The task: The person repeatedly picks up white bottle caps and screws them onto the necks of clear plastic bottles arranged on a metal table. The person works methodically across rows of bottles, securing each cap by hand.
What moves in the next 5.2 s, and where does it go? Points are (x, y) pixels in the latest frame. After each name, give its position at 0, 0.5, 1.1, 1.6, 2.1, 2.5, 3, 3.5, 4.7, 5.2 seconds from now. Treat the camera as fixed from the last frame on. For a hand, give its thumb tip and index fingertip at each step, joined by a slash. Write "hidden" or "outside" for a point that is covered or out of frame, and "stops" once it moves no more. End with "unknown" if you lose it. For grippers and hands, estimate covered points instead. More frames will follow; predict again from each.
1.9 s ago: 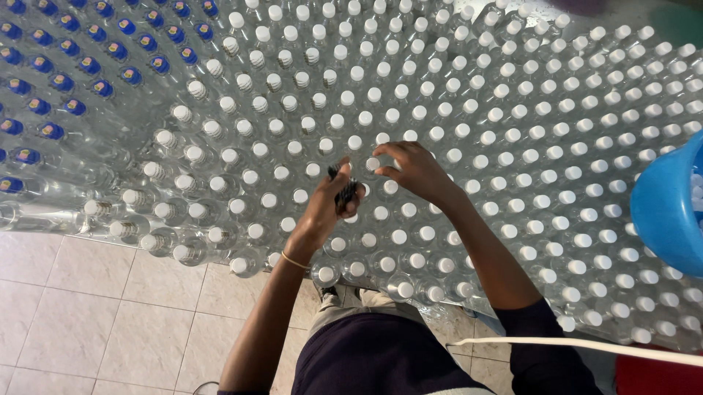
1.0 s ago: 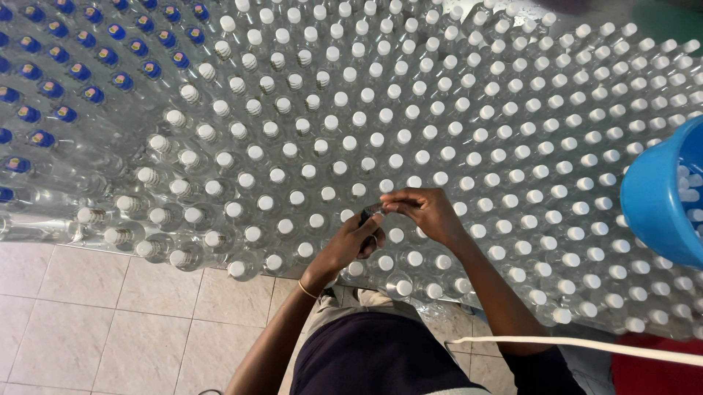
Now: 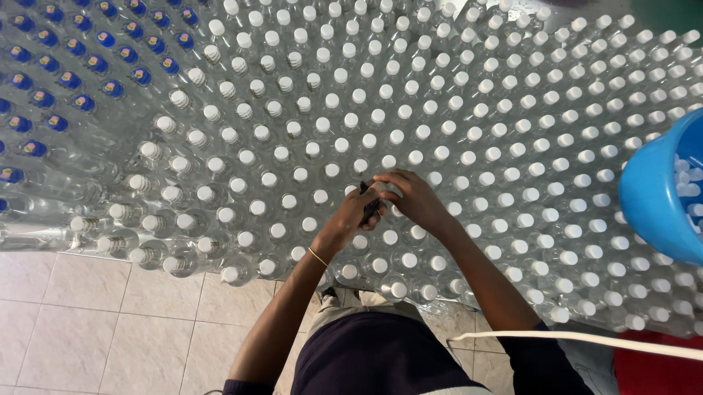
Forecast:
dark bundle of plastic cap seals: (369, 203) (332, 237) (370, 265) (367, 256) (390, 229) (390, 228) (390, 227) (392, 225) (353, 268) (356, 292)
clear plastic cap seal: hidden hidden (379, 258) (393, 221) (400, 206) (398, 207) (402, 206) (402, 210) hidden hidden
left hand: (377, 186)/(385, 195) (330, 214)/(343, 204) (380, 257)/(386, 235) (375, 236)/(388, 254) (398, 210)/(400, 205) (396, 207)/(404, 208) (396, 210)/(399, 206) (401, 208)/(406, 212) (355, 247)/(365, 237) (358, 263)/(380, 288)
right hand: (378, 195)/(375, 177) (383, 197)/(378, 183) (372, 271)/(375, 257) (401, 221)/(398, 213) (406, 202)/(397, 196) (402, 211)/(400, 202) (407, 215)/(408, 213) (403, 217)/(403, 213) (400, 215)/(397, 212) (398, 224)/(399, 217)

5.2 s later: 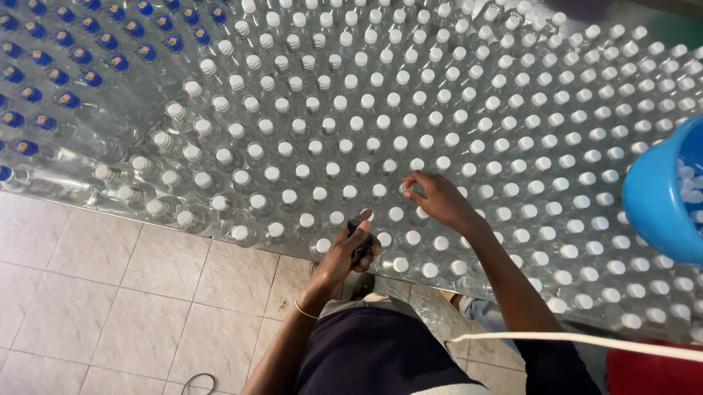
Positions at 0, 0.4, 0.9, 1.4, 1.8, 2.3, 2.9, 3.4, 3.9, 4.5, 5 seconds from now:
dark bundle of plastic cap seals: (360, 244) (386, 258) (402, 271) (376, 256) (376, 240) (384, 233) (373, 244) (377, 272) (363, 272) (371, 268) (374, 269)
clear plastic cap seal: hidden hidden (414, 258) (401, 220) (392, 209) (398, 207) (401, 210) hidden hidden hidden hidden
clear plastic cap seal: hidden hidden hidden hidden hidden hidden hidden (387, 261) (384, 235) stops
left hand: (365, 215)/(384, 242) (387, 236)/(395, 224) (409, 258)/(421, 263) (381, 231)/(399, 245) (380, 222)/(392, 232) (394, 215)/(400, 223) (376, 220)/(382, 213) (388, 262)/(399, 269) (364, 257)/(368, 237) (377, 256)/(367, 234) (380, 256)/(366, 233)
right hand: (404, 194)/(405, 189) (408, 197)/(404, 177) (420, 267)/(416, 255) (405, 221)/(407, 205) (395, 206)/(390, 198) (398, 215)/(399, 202) (396, 224)/(397, 204) (390, 271)/(386, 252) (387, 230)/(380, 217) stops

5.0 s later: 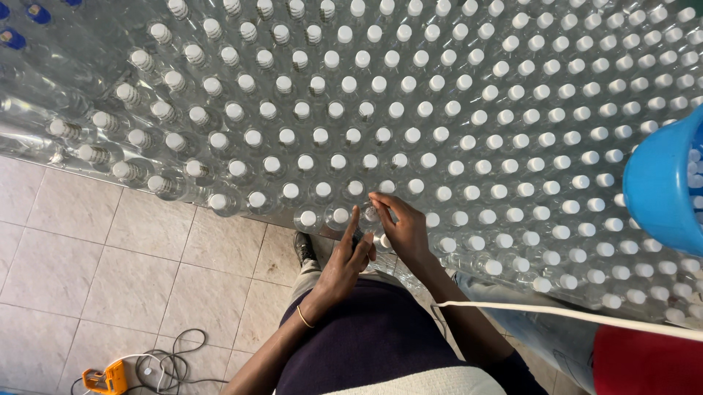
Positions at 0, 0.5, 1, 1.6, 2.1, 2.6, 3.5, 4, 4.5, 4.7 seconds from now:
dark bundle of plastic cap seals: (359, 248) (363, 249) (368, 257) (355, 281) (341, 314) (357, 277) (372, 274) (398, 303) (398, 284) (402, 285)
left hand: (366, 235)/(353, 209) (371, 236)/(359, 211) (375, 244)/(367, 213) (358, 272)/(372, 253) (351, 306)/(373, 295) (361, 266)/(373, 248) (379, 265)/(381, 241) (409, 299)/(421, 277) (406, 277)/(416, 257) (412, 277)/(412, 249)
right hand: (374, 203)/(368, 194) (377, 207)/(371, 199) (380, 226)/(376, 209) (372, 278)/(368, 253) (367, 305)/(376, 289) (382, 247)/(382, 234) (390, 258)/(394, 235) (406, 304)/(409, 289) (441, 255)/(442, 239) (433, 250)/(426, 239)

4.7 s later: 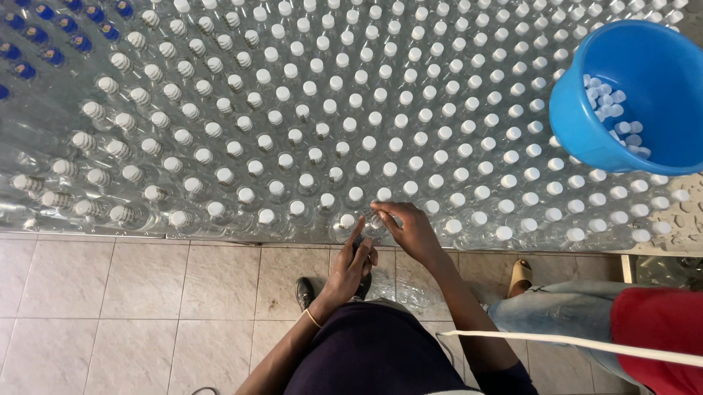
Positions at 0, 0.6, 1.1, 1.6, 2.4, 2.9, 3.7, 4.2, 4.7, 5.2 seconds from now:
dark bundle of plastic cap seals: (359, 255) (365, 253) (335, 261) (333, 250) (327, 225) (329, 202) (338, 193) (338, 182) (341, 158) (342, 165)
left hand: (364, 243)/(363, 220) (372, 241)/(369, 220) (339, 253)/(344, 234) (333, 243)/(333, 222) (335, 212)/(347, 202) (334, 186)/(349, 189) (343, 174)/(348, 173) (340, 172)/(355, 181) (349, 137)/(364, 161) (348, 147)/(362, 161)
right hand: (380, 215)/(370, 207) (378, 227)/(377, 210) (365, 233)/(364, 207) (346, 235)/(337, 210) (340, 210)/(335, 194) (349, 184)/(344, 177) (344, 191)/(344, 173) (355, 160)/(354, 149) (361, 159)/(353, 147) (358, 165)/(352, 140)

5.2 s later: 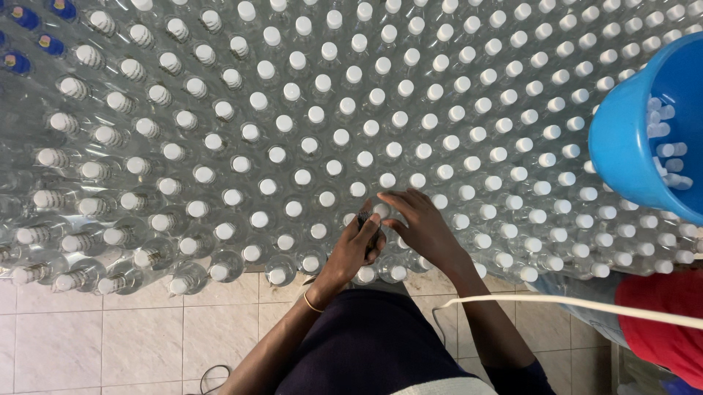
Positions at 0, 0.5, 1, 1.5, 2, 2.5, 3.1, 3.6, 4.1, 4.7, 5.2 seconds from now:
dark bundle of plastic cap seals: (367, 232) (375, 236) (367, 212) (371, 215) (363, 201) (376, 201) (368, 215) (342, 193) (337, 181) (349, 183) (348, 188)
clear plastic cap seal: hidden (383, 221) (383, 199) (382, 197) (385, 179) (388, 178) hidden hidden hidden hidden hidden
left hand: (375, 214)/(389, 222) (383, 223)/(396, 227) (374, 195)/(391, 209) (380, 196)/(395, 190) (373, 176)/(387, 204) (384, 185)/(391, 196) (379, 196)/(387, 210) (349, 176)/(363, 175) (343, 166)/(358, 188) (357, 167)/(364, 178) (356, 171)/(367, 183)
right hand: (382, 223)/(376, 195) (384, 234)/(383, 213) (394, 191)/(388, 174) (388, 206)/(387, 184) (393, 176)/(385, 164) (386, 187)/(386, 163) (379, 215)/(375, 187) (362, 176)/(361, 162) (358, 155)/(347, 141) (363, 167)/(358, 137) (360, 173)/(357, 147)

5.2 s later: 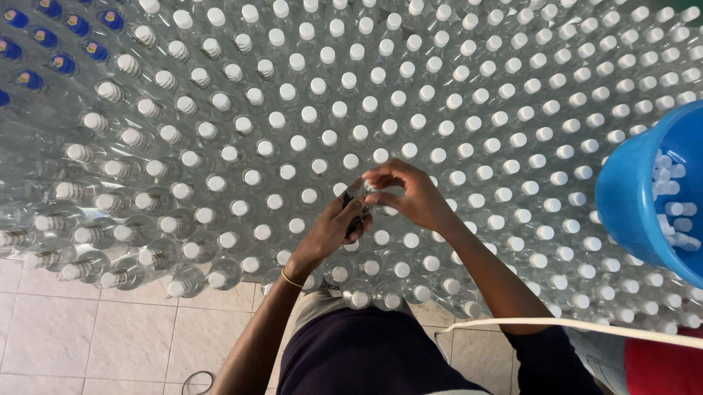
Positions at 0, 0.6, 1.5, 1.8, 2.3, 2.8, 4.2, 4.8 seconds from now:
dark bundle of plastic cap seals: (353, 214) (324, 187) (315, 187) (307, 196) (294, 193) (300, 153) (255, 170) (267, 155)
left hand: (361, 198)/(371, 211) (327, 167)/(340, 166) (319, 167)/(334, 174) (310, 169)/(326, 186) (297, 168)/(314, 188) (298, 126)/(314, 140) (249, 146)/(271, 148) (257, 130)/(276, 133)
right hand: (365, 201)/(365, 175) (344, 150)/(342, 139) (342, 171)/(336, 147) (316, 192)/(312, 164) (299, 182)/(297, 163) (318, 131)/(310, 122) (286, 128)/(282, 114) (272, 123)/(268, 116)

